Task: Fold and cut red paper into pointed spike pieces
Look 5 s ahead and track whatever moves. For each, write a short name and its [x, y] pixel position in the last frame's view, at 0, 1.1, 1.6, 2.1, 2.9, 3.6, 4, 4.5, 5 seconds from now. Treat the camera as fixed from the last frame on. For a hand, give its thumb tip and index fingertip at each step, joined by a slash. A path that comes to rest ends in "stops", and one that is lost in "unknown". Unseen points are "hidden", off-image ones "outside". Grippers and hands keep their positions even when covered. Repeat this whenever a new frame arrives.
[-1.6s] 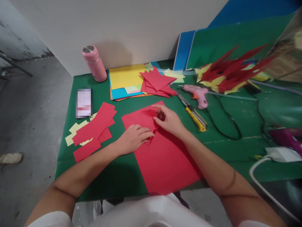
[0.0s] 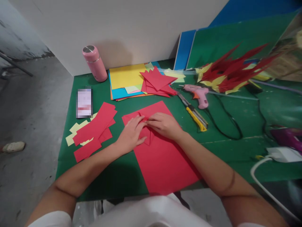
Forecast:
left hand: [145, 135]/[147, 124] [145, 135]/[144, 118] [145, 135]/[144, 118] [145, 135]/[144, 120] [145, 135]/[144, 124] [145, 135]/[144, 125] [145, 135]/[143, 130] stops
right hand: [148, 124]/[144, 125] [147, 128]/[143, 126] [148, 128]/[142, 126] [147, 128]/[143, 125] [148, 128]/[143, 125] [148, 128]/[143, 125] [147, 123]/[140, 118] [145, 119]/[138, 116] [159, 117]/[155, 122]

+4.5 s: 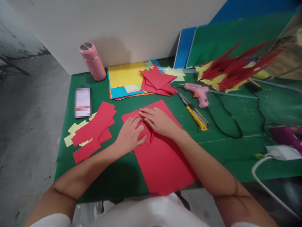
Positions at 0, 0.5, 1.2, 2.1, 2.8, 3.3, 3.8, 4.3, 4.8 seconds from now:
left hand: [145, 134]/[143, 129] [145, 135]/[144, 128] [142, 128]/[138, 121] [132, 120]/[125, 111] [127, 115]/[121, 108] [131, 117]/[126, 105] [133, 118]/[137, 117] [140, 125]/[144, 122] [142, 129]/[145, 123]
right hand: [145, 118]/[138, 115] [159, 116]/[155, 122] [146, 131]/[142, 113] [147, 124]/[144, 118] [145, 126]/[141, 120] [146, 126]/[142, 119] [146, 126]/[141, 121] [146, 126]/[142, 122] [147, 126]/[143, 122]

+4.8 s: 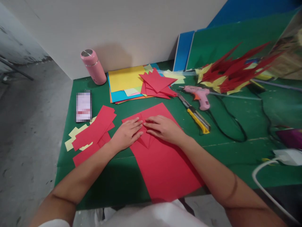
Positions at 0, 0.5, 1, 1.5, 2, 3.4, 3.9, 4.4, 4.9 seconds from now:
left hand: [143, 133]/[145, 126] [143, 133]/[145, 126] [144, 134]/[145, 127] [145, 135]/[145, 127] [145, 135]/[143, 127] [143, 137]/[142, 128] [137, 138]/[138, 137] [143, 136]/[144, 126] [143, 135]/[142, 128]
right hand: [147, 130]/[144, 126] [148, 129]/[144, 126] [148, 128]/[144, 126] [148, 122]/[138, 118] [147, 122]/[139, 116] [143, 124]/[135, 122] [140, 130]/[128, 131] [149, 119]/[140, 113] [145, 133]/[143, 113]

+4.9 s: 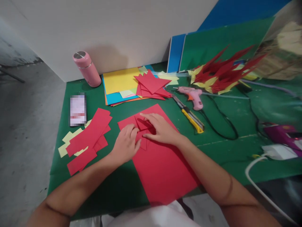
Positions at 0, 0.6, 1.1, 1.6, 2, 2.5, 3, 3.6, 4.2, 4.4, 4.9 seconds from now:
left hand: [140, 138]/[138, 130] [138, 141]/[141, 126] [139, 141]/[141, 126] [139, 141]/[141, 127] [139, 141]/[141, 125] [139, 140]/[140, 122] stops
right hand: [142, 135]/[138, 115] [149, 119]/[146, 118] [150, 121]/[143, 121] [149, 123]/[143, 123] [149, 123]/[143, 124] [149, 123]/[143, 124] [148, 123]/[143, 125] [150, 123]/[143, 124] [151, 122]/[144, 124] [148, 122]/[144, 125] [148, 121]/[138, 120]

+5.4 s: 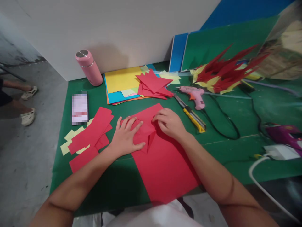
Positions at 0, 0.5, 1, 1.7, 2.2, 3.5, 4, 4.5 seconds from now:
folded red paper piece: [145, 131] [143, 132] [143, 133] [141, 133] [136, 134] stops
left hand: [143, 142]/[142, 122] [143, 141]/[140, 121] [143, 141]/[141, 123] [141, 136]/[137, 124] [125, 122]/[124, 116] [127, 124]/[131, 124] [131, 126]/[135, 127] [130, 126]/[134, 127]
right hand: [157, 118]/[152, 123] [149, 122]/[143, 117] [145, 128]/[141, 125] [143, 125]/[139, 126] [142, 123]/[136, 119] [144, 126]/[137, 120] stops

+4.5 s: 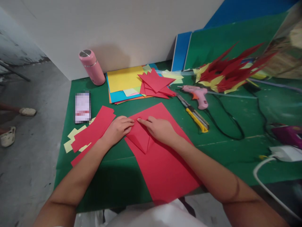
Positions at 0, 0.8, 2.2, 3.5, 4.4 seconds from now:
left hand: [132, 125]/[136, 127] [133, 126]/[136, 128] [130, 128]/[135, 128] [125, 123]/[130, 126] [130, 124]/[130, 125]

